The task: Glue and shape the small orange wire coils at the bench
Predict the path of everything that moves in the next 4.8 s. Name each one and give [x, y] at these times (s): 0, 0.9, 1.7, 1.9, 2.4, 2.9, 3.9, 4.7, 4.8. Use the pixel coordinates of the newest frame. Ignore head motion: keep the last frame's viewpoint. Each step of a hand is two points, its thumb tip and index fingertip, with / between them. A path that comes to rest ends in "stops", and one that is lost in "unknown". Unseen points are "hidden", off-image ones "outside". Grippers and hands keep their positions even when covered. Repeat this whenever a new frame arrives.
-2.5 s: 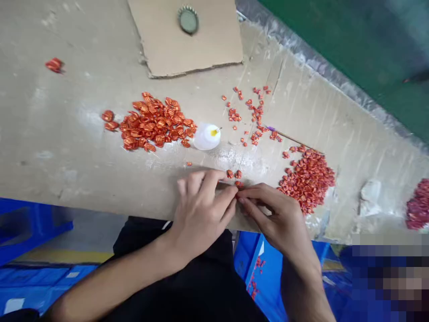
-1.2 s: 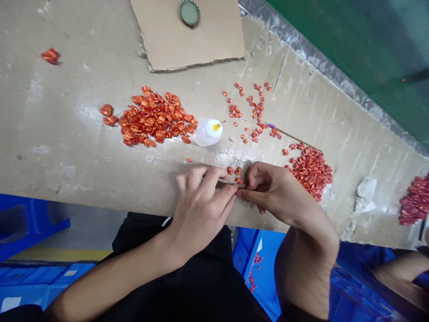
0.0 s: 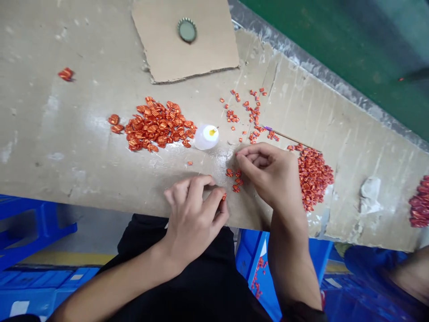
small orange wire coil: [224, 196] [224, 189] [225, 188] [225, 188] [225, 188] [226, 187] [226, 187] [222, 184] [222, 184]
left hand: [218, 197]/[223, 195] [220, 190]/[223, 190] [220, 191]/[224, 190] [220, 189]/[224, 188] [221, 188]/[224, 187] [221, 189]/[225, 186] [223, 190]/[225, 185] [215, 201]/[222, 191] [212, 205]/[218, 197]
right hand: [238, 158]/[237, 162] [237, 170]/[235, 171] [238, 172]/[235, 173] [239, 176]/[236, 179] [242, 174]/[241, 174] [239, 170]/[234, 170] [231, 189]/[230, 193] [245, 158]/[244, 158] [247, 148]/[244, 144]

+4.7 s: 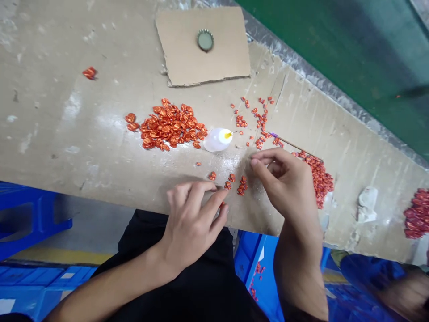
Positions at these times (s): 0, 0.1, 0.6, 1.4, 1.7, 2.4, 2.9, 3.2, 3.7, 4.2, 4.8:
small orange wire coil: [212, 175] [212, 175] [212, 175] [212, 175] [212, 175] [212, 175] [212, 175] [214, 177] [215, 189] [226, 194] [225, 194]
left hand: [220, 202]/[228, 192] [217, 206]/[223, 198] [216, 207]/[221, 204] [224, 207]/[222, 206] [223, 207]/[223, 205] [224, 208]/[221, 207] [206, 184]/[210, 176] [207, 181]/[215, 177] [212, 189]/[213, 192] [222, 194]/[223, 194] [225, 194]/[224, 193]
right hand: [251, 161]/[250, 161] [253, 153]/[250, 148] [248, 149]/[244, 153] [230, 208]/[233, 213] [226, 204]/[228, 210] [246, 189]/[250, 192] [258, 144]/[261, 145] [261, 151]/[259, 151] [252, 184]/[255, 184] [240, 195]/[239, 197] [227, 193]/[226, 195]

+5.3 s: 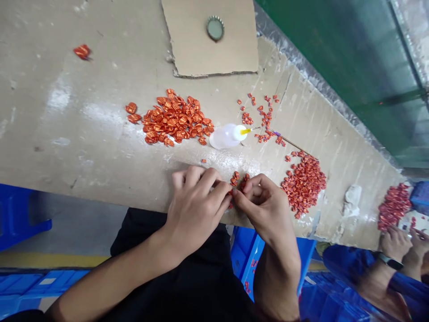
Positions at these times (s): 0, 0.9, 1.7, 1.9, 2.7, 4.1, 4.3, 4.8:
translucent glue bottle with yellow nozzle: [228, 136] [228, 136] [237, 143] [237, 184] [272, 164] [285, 176] [291, 159] [275, 161]
left hand: [229, 192]/[227, 192] [200, 186]/[210, 178] [189, 173]/[191, 133] [183, 170]/[190, 131] [191, 185]/[212, 147] [181, 178]/[191, 164] [186, 176]/[194, 156] [208, 185]/[220, 183]
right hand: [230, 190]/[245, 192] [253, 188]/[251, 185] [219, 146]/[225, 143] [214, 191]/[209, 176] [256, 160]/[255, 157] [266, 174]/[264, 167] [268, 155]/[275, 153] [261, 155]/[261, 155]

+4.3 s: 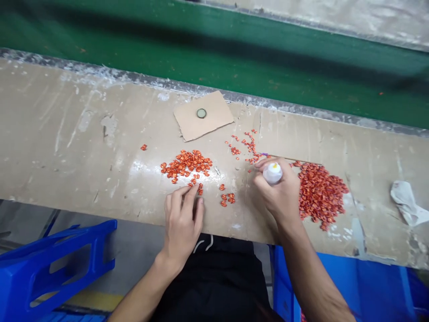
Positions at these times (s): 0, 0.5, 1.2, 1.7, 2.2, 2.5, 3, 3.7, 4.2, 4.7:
translucent glue bottle with yellow nozzle: [271, 174] [263, 177] [259, 201] [270, 190] [274, 173] [270, 174] [265, 176] [272, 178] [252, 182] [245, 192]
small orange wire coil: [222, 187] [222, 187] [222, 187] [222, 187] [219, 186] [222, 197] [222, 197] [222, 197] [218, 206] [218, 207]
left hand: [200, 201]/[201, 186] [216, 206]/[224, 202] [222, 217]/[230, 218] [220, 206]/[227, 198] [221, 188]/[221, 185] [214, 191]/[218, 195] [226, 201]/[229, 189] [215, 200]/[223, 200] [218, 211]/[215, 203] [217, 209]/[220, 204]
right hand: [256, 174]/[258, 172] [252, 174]/[252, 175] [247, 205]/[250, 192] [258, 190]/[262, 178] [270, 167]/[263, 170] [266, 170]/[259, 170] [258, 172]/[253, 173] [265, 170]/[258, 176] [237, 181]/[239, 183] [229, 196]/[233, 193]

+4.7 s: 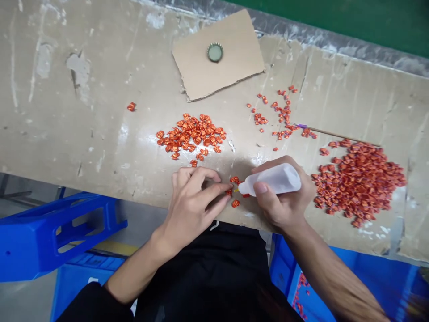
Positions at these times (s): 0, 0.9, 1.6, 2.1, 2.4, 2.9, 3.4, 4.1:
translucent glue bottle with yellow nozzle: [273, 180] [272, 182] [277, 174] [259, 179] [257, 179] [275, 176] [280, 176] [268, 190]
small orange wire coil: [229, 191] [229, 192] [219, 191] [219, 189] stops
left hand: [227, 194]/[232, 189] [227, 192]/[231, 188] [214, 195]/[223, 185] [217, 190]/[220, 187] [218, 191]/[220, 188] [214, 189]/[219, 182] [228, 204]/[231, 203] [226, 205]/[225, 202]
right hand: [248, 182]/[254, 178] [247, 180]/[252, 178] [254, 174]/[254, 170] [236, 181]/[241, 175] [233, 180]/[239, 175] [254, 175]/[254, 172] [260, 175]/[260, 171] [243, 190]/[247, 190]

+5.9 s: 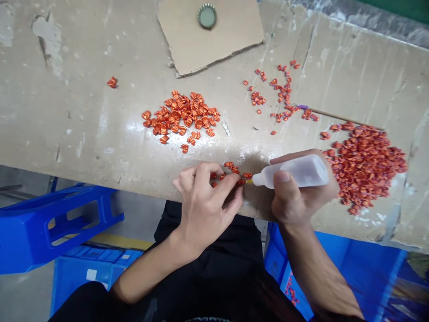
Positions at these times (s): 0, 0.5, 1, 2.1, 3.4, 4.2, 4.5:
translucent glue bottle with yellow nozzle: [294, 173] [288, 175] [291, 174] [304, 171] [338, 156] [305, 154] [294, 160]
left hand: [235, 185]/[237, 181] [235, 185]/[235, 186] [236, 185]/[239, 181] [241, 181]/[249, 178] [231, 175]/[240, 170] [232, 170]/[235, 168] [235, 169]/[233, 169]
right hand: [271, 169]/[270, 167] [264, 171]/[265, 169] [271, 168]/[268, 169] [286, 166]/[279, 167] [317, 148]/[301, 150] [287, 148]/[278, 152] [267, 158]/[269, 154]

